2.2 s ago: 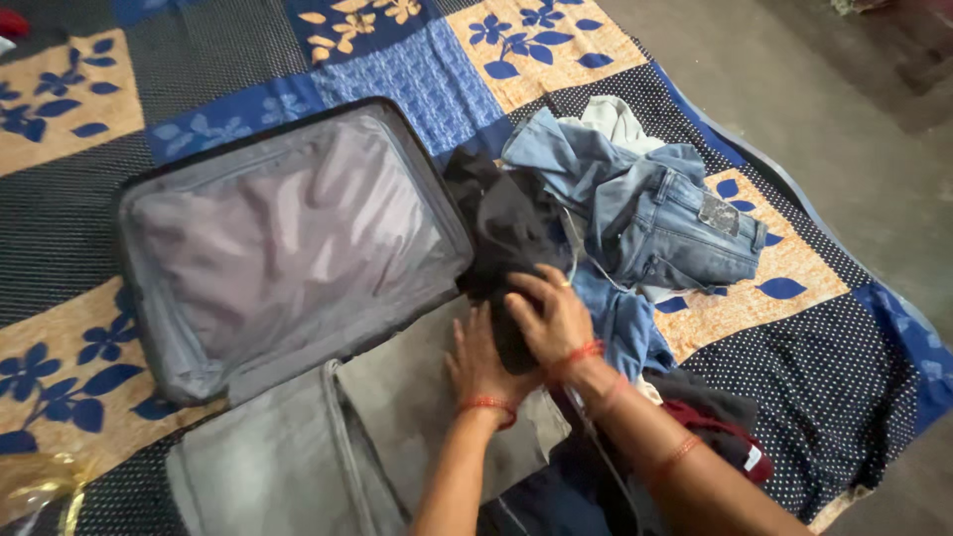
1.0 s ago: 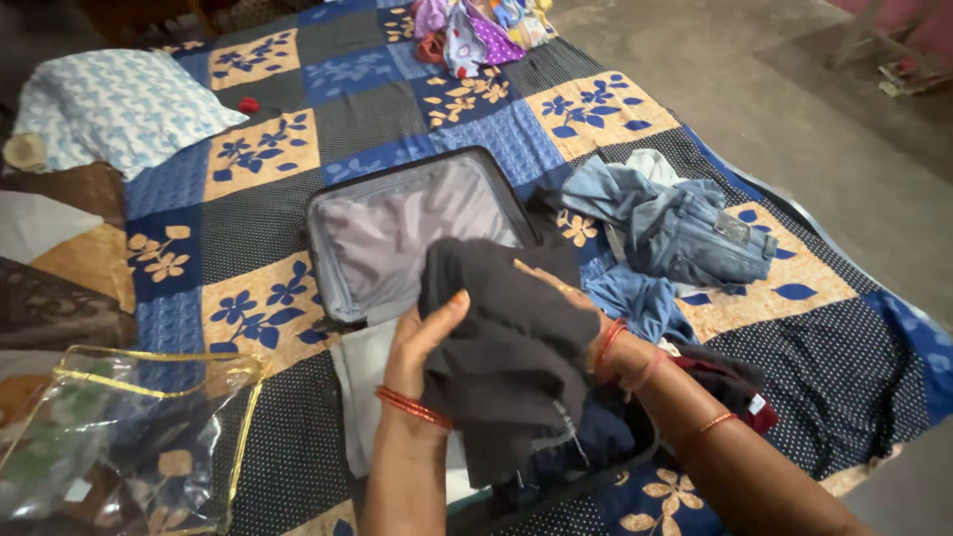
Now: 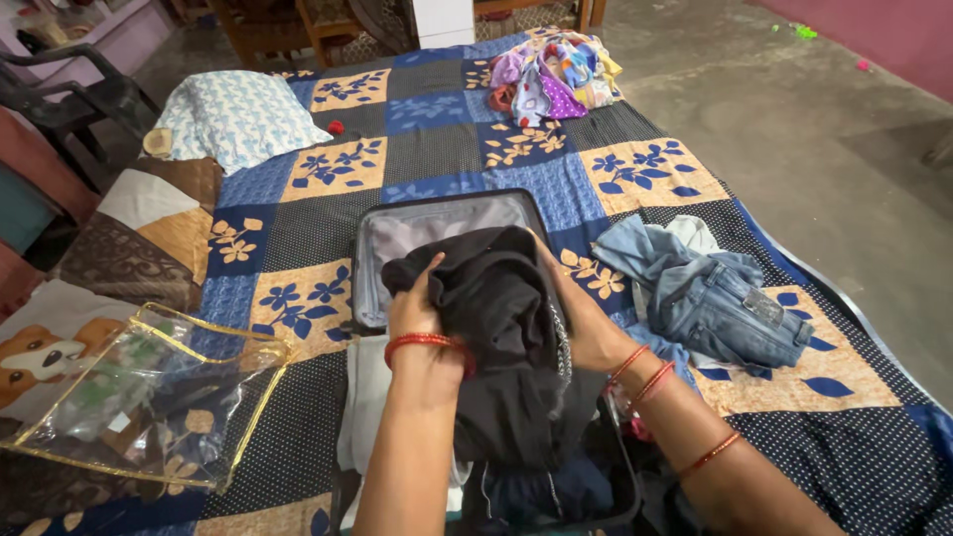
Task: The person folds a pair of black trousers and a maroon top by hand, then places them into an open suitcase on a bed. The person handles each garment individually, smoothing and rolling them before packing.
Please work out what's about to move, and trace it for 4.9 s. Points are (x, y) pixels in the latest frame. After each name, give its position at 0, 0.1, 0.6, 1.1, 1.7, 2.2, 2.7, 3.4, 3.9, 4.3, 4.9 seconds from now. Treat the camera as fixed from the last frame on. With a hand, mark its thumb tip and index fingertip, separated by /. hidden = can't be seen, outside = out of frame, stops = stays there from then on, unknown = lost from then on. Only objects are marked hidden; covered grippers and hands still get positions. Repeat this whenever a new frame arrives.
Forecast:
black trousers: (499, 335) (500, 330) (513, 315) (464, 311) (480, 315) (479, 331) (448, 250) (487, 278) (486, 305) (465, 337) (455, 280)
left hand: (433, 258)/(448, 260) (434, 262)/(451, 257) (473, 346)/(399, 243) (414, 236)/(396, 205) (455, 233)/(443, 199) (464, 245)/(450, 209) (259, 96)/(293, 65) (335, 187)/(353, 180) (373, 210)/(378, 198) (461, 227)/(441, 199) (350, 157)/(356, 125)
right hand: (520, 342)/(533, 237) (519, 339)/(535, 240) (570, 245)/(552, 216) (520, 239)/(559, 180) (522, 207)/(491, 201) (483, 224)/(467, 193) (602, 80)/(540, 77) (580, 148)/(548, 154) (531, 190)/(526, 184) (469, 245)/(456, 194) (509, 225)/(496, 160)

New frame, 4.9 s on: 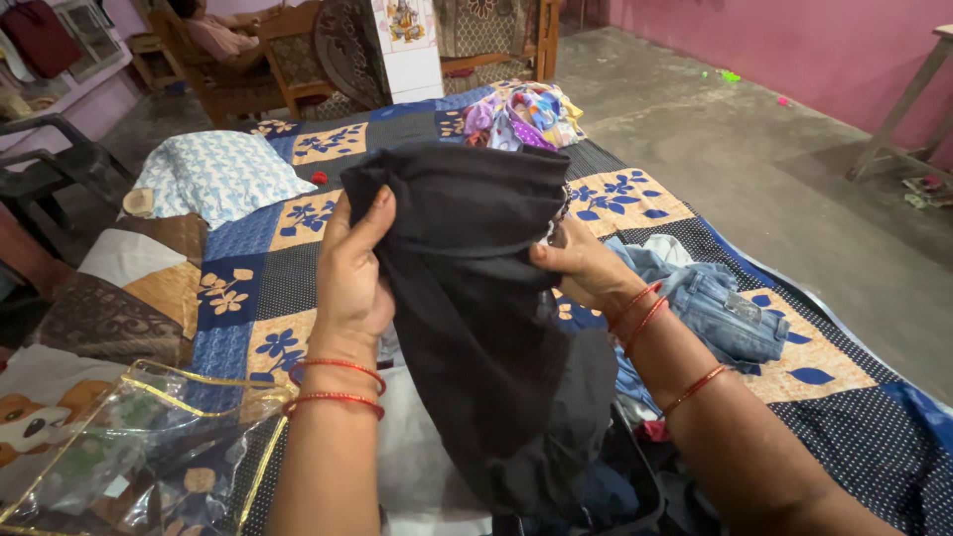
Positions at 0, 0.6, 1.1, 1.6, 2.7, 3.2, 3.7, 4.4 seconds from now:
black trousers: (484, 305) (486, 267) (501, 198) (479, 161) (499, 178) (504, 167) (505, 211) (484, 298)
left hand: (386, 197)/(386, 168) (496, 310)/(472, 246) (492, 299)/(485, 271) (430, 172)/(411, 129) (499, 237)/(488, 209) (509, 255)/(502, 238) (506, 291)/(496, 266) (460, 269)/(413, 214)
right hand: (534, 249)/(507, 194) (500, 188)/(497, 142) (559, 42)/(543, 19) (549, 141)/(521, 104) unknown

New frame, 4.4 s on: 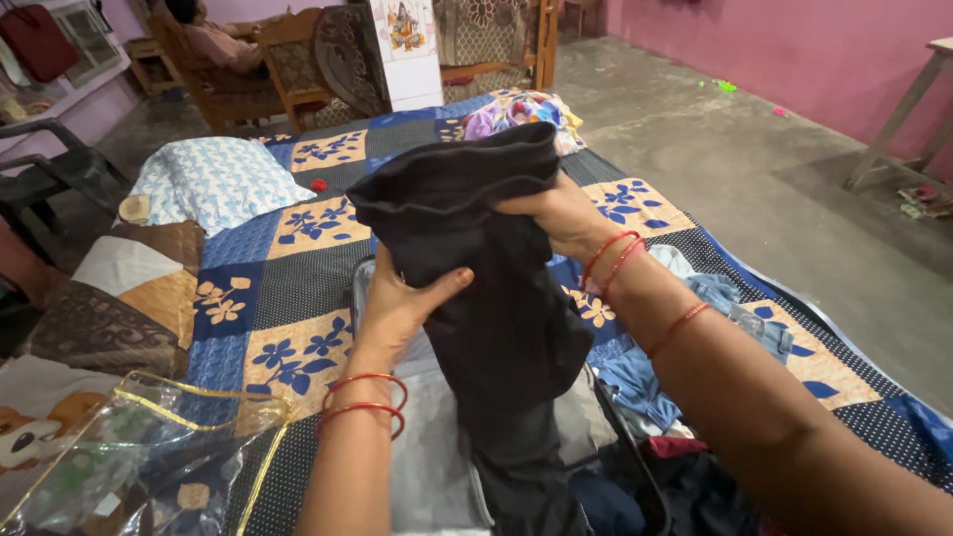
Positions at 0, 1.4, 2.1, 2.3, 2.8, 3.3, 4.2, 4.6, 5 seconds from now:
black trousers: (491, 305) (509, 322) (506, 292) (511, 285) (510, 288) (510, 284) (506, 271) (510, 289) (508, 307)
left hand: (468, 276)/(420, 220) (409, 168)/(407, 130) (441, 168)/(412, 93) (458, 215)/(408, 85) (437, 176)/(417, 141) (418, 131)/(403, 119) (427, 181)/(411, 153) (393, 173)/(327, 109) (424, 211)/(410, 156)
right hand: (500, 201)/(489, 166) (547, 132)/(545, 66) (563, 178)/(514, 60) (559, 177)/(522, 43) (575, 132)/(563, 82) (583, 93)/(557, 89) (579, 92)/(555, 90) (570, 128)/(581, 50) (568, 196)/(534, 96)

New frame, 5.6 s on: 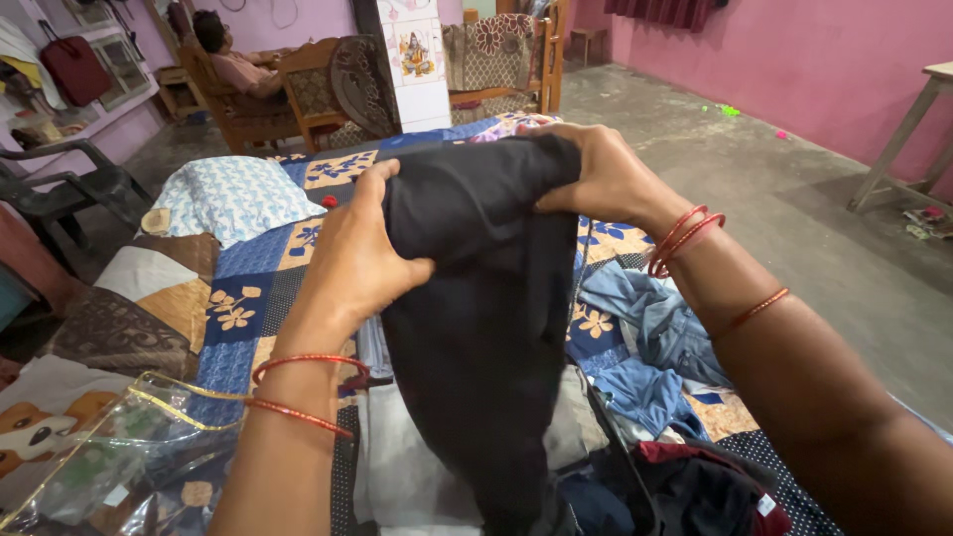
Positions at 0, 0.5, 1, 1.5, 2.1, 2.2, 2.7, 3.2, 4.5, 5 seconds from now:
black trousers: (479, 305) (469, 301) (470, 302) (480, 303) (473, 277) (475, 276) (461, 279) (467, 269) (458, 290) (442, 292)
left hand: (428, 267)/(391, 167) (410, 256)/(382, 212) (364, 210)/(302, 176) (398, 238)/(325, 145) (366, 170)/(376, 145) (365, 160)/(358, 128) (320, 159)/(329, 147) (363, 198)/(337, 147) (365, 235)/(311, 171) (366, 265)/(313, 176)
right hand: (543, 207)/(524, 135) (527, 195)/(517, 164) (524, 206)/(512, 129) (536, 205)/(526, 134) (532, 149)/(518, 116) (531, 132)/(517, 116) (541, 111)/(545, 85) (552, 178)/(522, 108) (508, 184)/(506, 92) (505, 207)/(496, 109)

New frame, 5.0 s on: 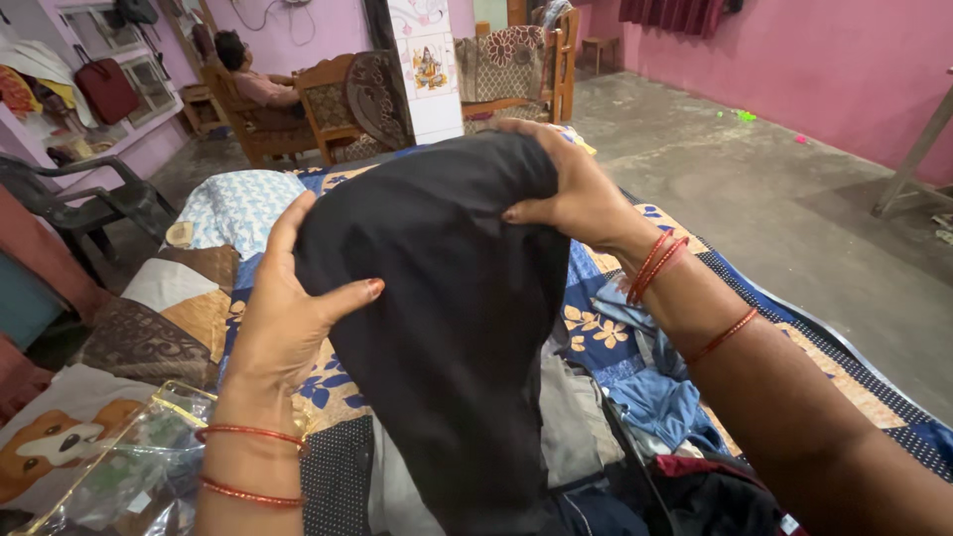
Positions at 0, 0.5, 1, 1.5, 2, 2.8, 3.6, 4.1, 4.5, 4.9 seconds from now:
black trousers: (447, 305) (462, 308) (463, 299) (467, 298) (449, 299) (444, 299) (462, 276) (461, 278) (462, 293) (453, 277)
left hand: (373, 279)/(322, 194) (360, 239)/(338, 217) (369, 219)/(330, 185) (396, 251)/(308, 173) (346, 211)/(335, 197) (326, 185)/(361, 181) (373, 164)/(291, 140) (420, 264)/(279, 130) (399, 239)/(343, 185) (372, 204)/(333, 175)
right hand: (508, 221)/(498, 127) (525, 190)/(517, 146) (526, 171)/(522, 135) (535, 149)/(517, 146) (522, 186)/(528, 112) (520, 231)/(510, 96) (540, 161)/(552, 70) (540, 144)/(531, 107) (540, 145)/(513, 125) (532, 174)/(543, 85)

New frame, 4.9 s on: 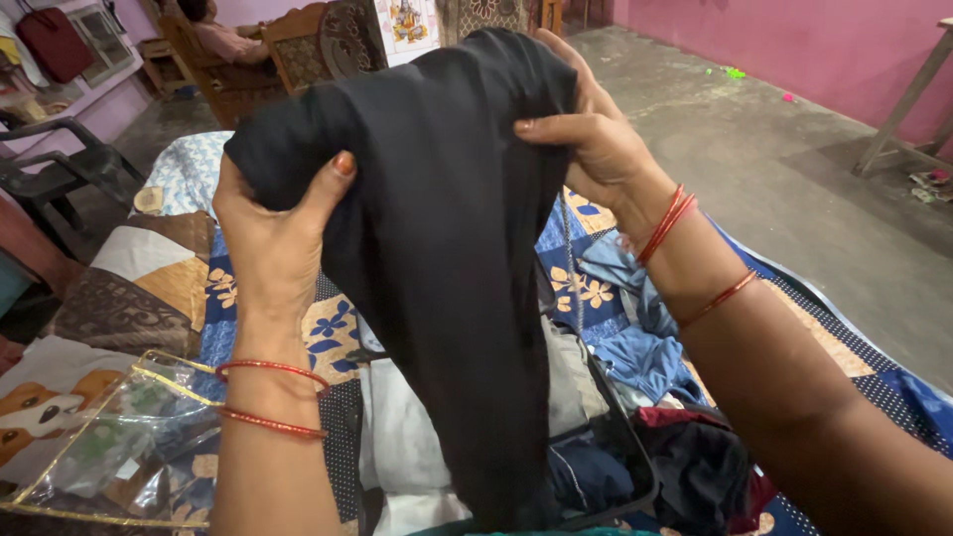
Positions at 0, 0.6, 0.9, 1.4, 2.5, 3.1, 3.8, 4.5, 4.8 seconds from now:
black trousers: (439, 238) (446, 224) (447, 251) (456, 234) (432, 215) (417, 207) (440, 206) (462, 220) (440, 213)
left hand: (350, 159)/(306, 125) (330, 142)/(310, 113) (314, 149)/(347, 143) (406, 200)/(237, 90) (338, 154)/(290, 125) (322, 153)/(266, 124) (319, 154)/(277, 121) (349, 158)/(339, 161) (344, 150)/(279, 127)
right hand: (522, 128)/(534, 29) (513, 132)/(524, 66) (521, 141)/(532, 33) (529, 97)/(515, 71) (508, 135)/(554, 59) (505, 153)/(495, 124) (502, 140)/outside (532, 104)/(552, 53) (523, 113)/(542, 62)

